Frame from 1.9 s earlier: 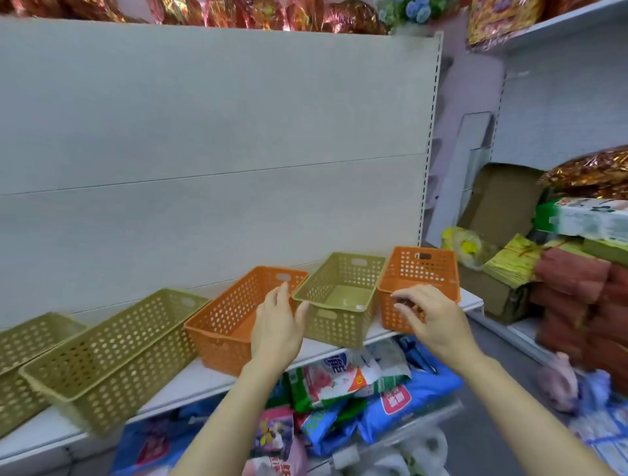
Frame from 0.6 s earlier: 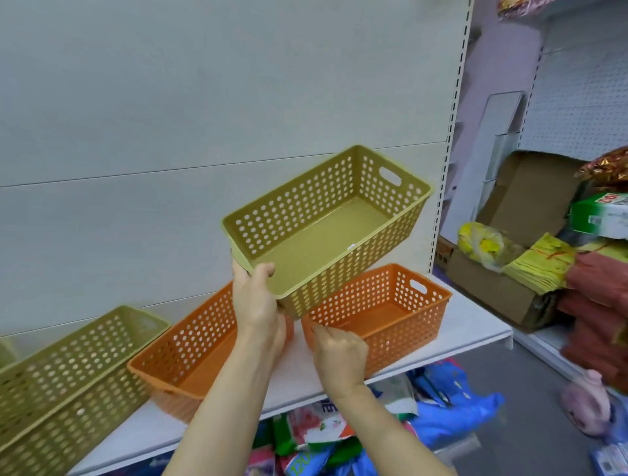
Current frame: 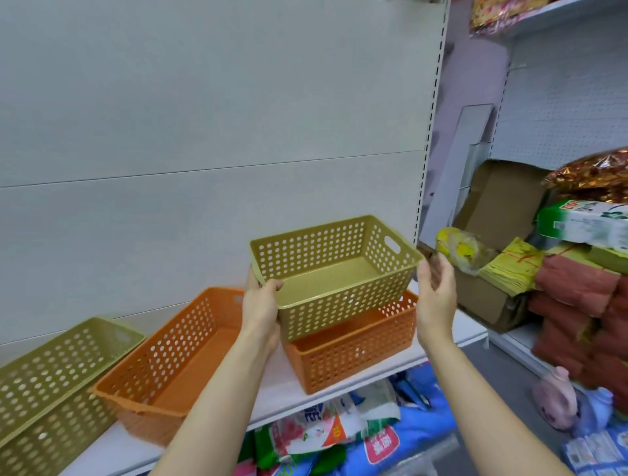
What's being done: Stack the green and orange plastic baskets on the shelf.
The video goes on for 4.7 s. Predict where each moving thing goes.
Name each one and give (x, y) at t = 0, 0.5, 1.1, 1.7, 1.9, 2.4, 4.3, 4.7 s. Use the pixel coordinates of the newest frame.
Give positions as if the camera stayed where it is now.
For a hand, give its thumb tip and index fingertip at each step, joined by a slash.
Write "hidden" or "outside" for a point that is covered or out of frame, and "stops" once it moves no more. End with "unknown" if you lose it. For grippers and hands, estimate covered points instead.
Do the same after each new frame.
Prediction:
green plastic basket: (334, 275) (354, 293) (357, 296) (362, 310) stops
orange plastic basket: (180, 365) (180, 365) (180, 365) (180, 365) (180, 365) (184, 346) (350, 268) (347, 285)
green plastic basket: (54, 393) (54, 393) (54, 393) (54, 393) (54, 393) (54, 393) (206, 212) (297, 226)
left hand: (281, 286)/(275, 259) (330, 318)/(287, 284) (324, 342)/(287, 294) (247, 347)/(211, 334) (189, 372)/(134, 371) (109, 403)/(59, 376) (108, 247)/(112, 241) (216, 245)/(224, 220)
right hand: (424, 261)/(435, 252) (411, 277)/(419, 268) (407, 295)/(420, 282) (368, 299)/(373, 274) (333, 314)/(336, 285) (289, 305)/(297, 283) (423, 251)/(422, 237) (418, 252)/(414, 240)

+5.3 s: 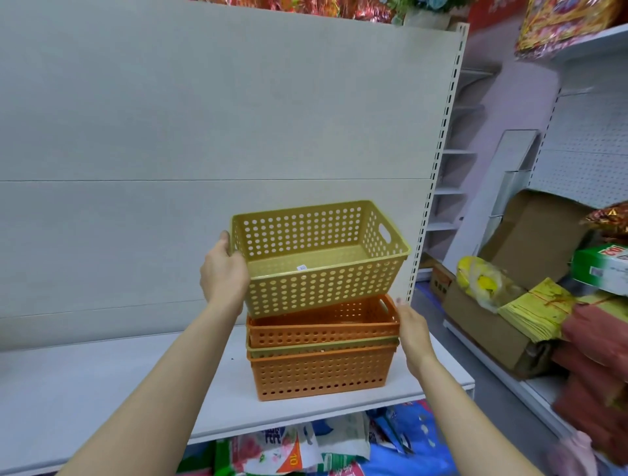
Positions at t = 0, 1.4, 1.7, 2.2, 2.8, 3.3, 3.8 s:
green plastic basket: (317, 257) (323, 322) stops
left hand: (232, 251)/(225, 229) (157, 388)/(140, 350) outside outside outside outside outside
right hand: (403, 294)/(384, 294) (281, 352)/(293, 322) (101, 413)/(126, 374) outside outside outside outside

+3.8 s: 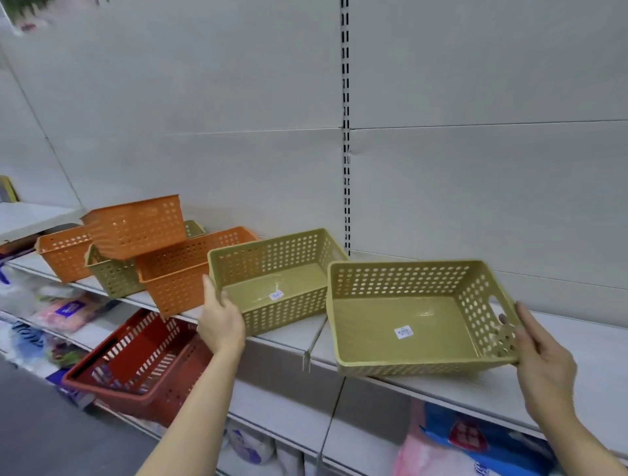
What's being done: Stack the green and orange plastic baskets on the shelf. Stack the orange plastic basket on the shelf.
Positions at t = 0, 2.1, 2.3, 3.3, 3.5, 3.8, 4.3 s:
green plastic basket: (417, 317) outside outside outside stops
green plastic basket: (277, 280) outside outside outside outside outside outside
left hand: (222, 292)/(205, 275) outside outside outside outside outside outside
right hand: (517, 325)/(519, 303) outside outside outside outside outside outside

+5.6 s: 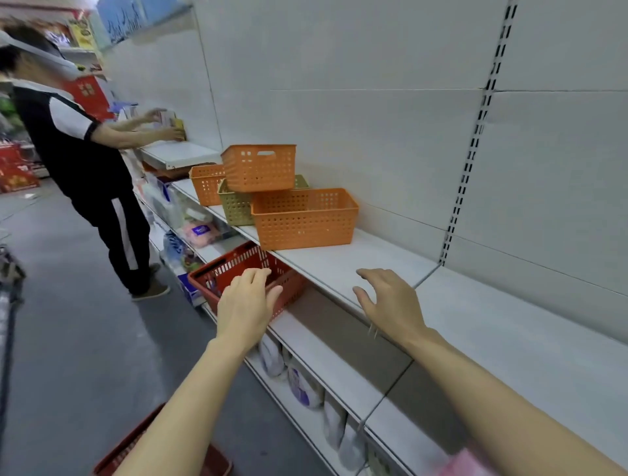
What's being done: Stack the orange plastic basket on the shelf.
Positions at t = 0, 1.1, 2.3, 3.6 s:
orange plastic basket: (305, 218) (305, 218) (323, 227) outside
orange plastic basket: (259, 167) (251, 162) (242, 156) outside
left hand: (278, 287)/(267, 272) (246, 166)/(246, 171) (183, 173)/(188, 168) (457, 191)/(454, 194)
right hand: (358, 288)/(360, 273) (354, 201)/(368, 196) (381, 236)/(388, 226) unknown

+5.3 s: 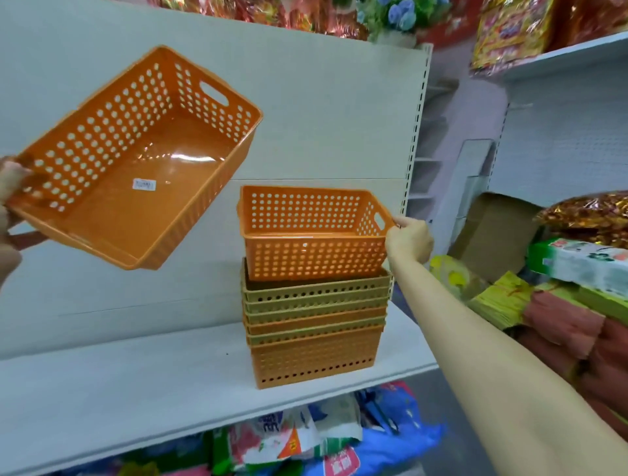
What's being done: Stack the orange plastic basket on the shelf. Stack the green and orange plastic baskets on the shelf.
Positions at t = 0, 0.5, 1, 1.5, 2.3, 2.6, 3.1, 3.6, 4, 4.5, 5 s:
orange plastic basket: hidden hidden (303, 226) (317, 245) (317, 251) (317, 251) (317, 251) hidden hidden hidden hidden

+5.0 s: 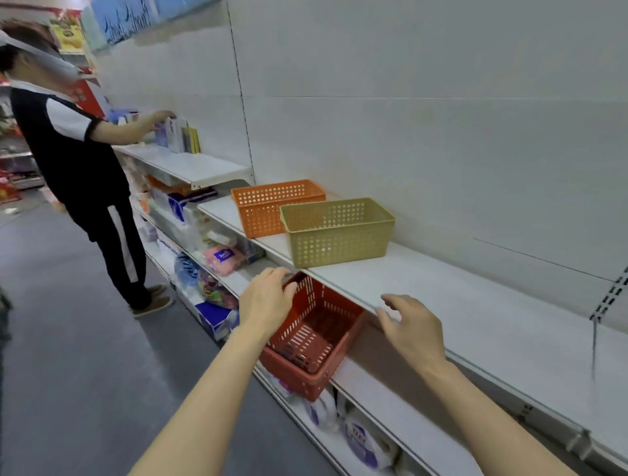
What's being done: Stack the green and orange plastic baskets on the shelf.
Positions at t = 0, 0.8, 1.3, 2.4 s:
green plastic basket: (338, 232) (338, 232) (341, 229) (390, 294)
orange plastic basket: (273, 204) (273, 204) (278, 204) (332, 221)
left hand: (293, 278)/(288, 268) (259, 205)/(254, 204) (248, 197)/(234, 190) (272, 239)/(261, 220)
right hand: (379, 306)/(383, 301) (375, 214)/(383, 202) (381, 221)/(387, 205) (487, 300)/(494, 268)

